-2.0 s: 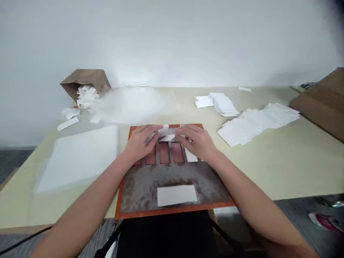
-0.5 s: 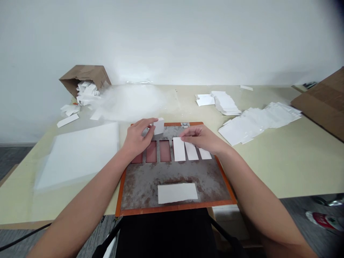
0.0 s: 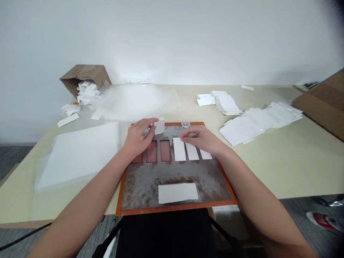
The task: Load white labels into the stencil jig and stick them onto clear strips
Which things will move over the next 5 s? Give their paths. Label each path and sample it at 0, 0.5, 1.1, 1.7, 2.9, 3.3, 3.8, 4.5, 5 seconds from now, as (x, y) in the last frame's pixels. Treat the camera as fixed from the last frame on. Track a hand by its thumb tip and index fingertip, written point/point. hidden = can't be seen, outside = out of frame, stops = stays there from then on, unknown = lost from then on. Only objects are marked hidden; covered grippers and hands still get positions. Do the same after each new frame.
white rectangular label: hidden hidden hidden hidden (165, 138) (166, 150) (166, 150) (165, 151) (165, 153)
right hand: (181, 139)/(180, 140) (180, 139)/(179, 141) (181, 149)/(182, 145) (181, 150)/(181, 146) (172, 133)/(175, 133) (167, 140)/(169, 141) (167, 140)/(167, 141) (167, 143)/(166, 142) (162, 157)/(160, 145)

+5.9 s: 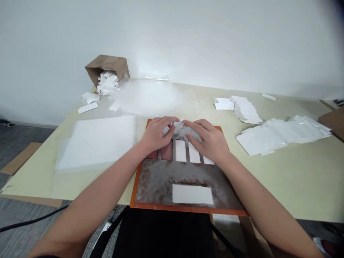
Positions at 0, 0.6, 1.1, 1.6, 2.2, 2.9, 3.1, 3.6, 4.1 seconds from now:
white rectangular label: hidden (181, 131) (168, 146) (167, 148) stops
small stack of white labels: (178, 126) (177, 125) (169, 123) (169, 120) (169, 120) (169, 120) (169, 120) (170, 124) (167, 119)
left hand: (173, 126)/(180, 121) (173, 127)/(179, 122) (163, 120)/(167, 114) (162, 120)/(167, 114) (162, 120)/(168, 114) (162, 121)/(168, 114) (163, 120)/(168, 114) (165, 123)/(172, 118) (163, 120)/(167, 115)
right hand: (189, 134)/(185, 122) (190, 132)/(188, 133) (172, 135)/(172, 136) (170, 139)/(170, 140) (170, 139)/(170, 140) (171, 139)/(169, 139) (172, 138)/(171, 134) (181, 129)/(177, 115) (180, 127)/(179, 127)

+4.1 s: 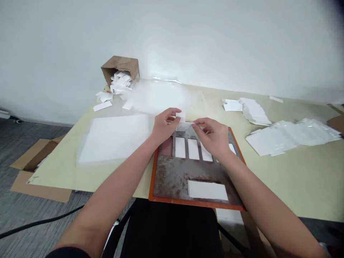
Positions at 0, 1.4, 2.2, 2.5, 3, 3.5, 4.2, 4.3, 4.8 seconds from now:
white rectangular label: (186, 125) (167, 145) stops
small stack of white labels: (181, 118) (172, 117) (172, 118) (172, 118) (173, 118) (173, 119) (184, 118) (187, 123) (248, 122)
left hand: (177, 119)/(181, 114) (168, 113)/(170, 108) (168, 114)/(170, 108) (168, 114)/(170, 108) (168, 114)/(170, 108) (168, 114)/(169, 109) (182, 118)/(181, 110) (186, 121)/(183, 111) (176, 113)/(173, 109)
right hand: (195, 126)/(193, 126) (172, 137)/(172, 136) (169, 145)/(167, 137) (167, 145)/(167, 138) (167, 146)/(167, 140) (168, 146)/(169, 143) (188, 124)/(189, 121) (191, 126)/(191, 128) (247, 131)/(247, 124)

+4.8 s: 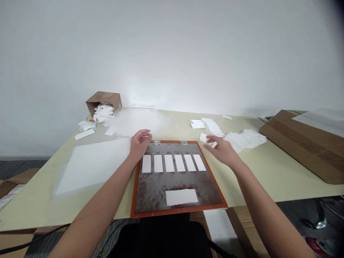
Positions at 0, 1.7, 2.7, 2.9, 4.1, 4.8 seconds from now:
hinged metal stencil plate: (177, 176) (178, 114) (168, 123) stops
left hand: (153, 136)/(150, 132) (146, 137)/(142, 127) (140, 131)/(135, 114) (138, 129)/(138, 118) (140, 154)/(146, 157) (142, 155)/(147, 158)
right hand: (205, 144)/(206, 139) (176, 85)/(187, 95) unknown

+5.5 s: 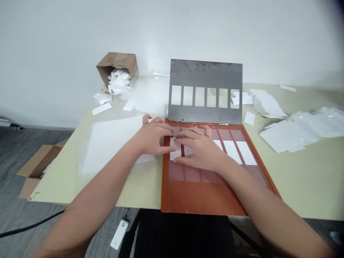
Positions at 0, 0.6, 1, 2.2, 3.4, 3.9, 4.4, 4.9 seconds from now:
left hand: (175, 148)/(173, 140) (179, 176)/(183, 128) (175, 153)/(179, 128) (179, 158)/(181, 129) (176, 154)/(180, 128) (177, 154)/(176, 123) (178, 155)/(173, 129) (177, 155)/(173, 142)
right hand: (174, 158)/(175, 146) (187, 146)/(178, 149) (176, 155)/(176, 148) (177, 146)/(177, 147) (176, 148)/(178, 147) (176, 147)/(176, 135) (176, 147)/(178, 142) (175, 148)/(176, 134)

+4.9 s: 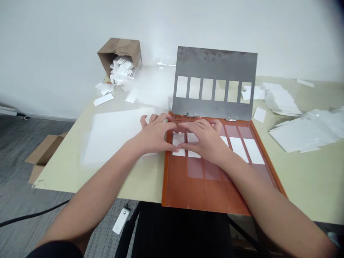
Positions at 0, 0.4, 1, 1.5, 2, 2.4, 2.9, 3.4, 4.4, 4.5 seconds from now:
right hand: (178, 143)/(179, 128) (181, 143)/(180, 135) (186, 142)/(181, 135) (193, 142)/(180, 136) (182, 143)/(180, 133) (182, 137)/(182, 131) (188, 133)/(184, 129) (186, 136)/(184, 140) stops

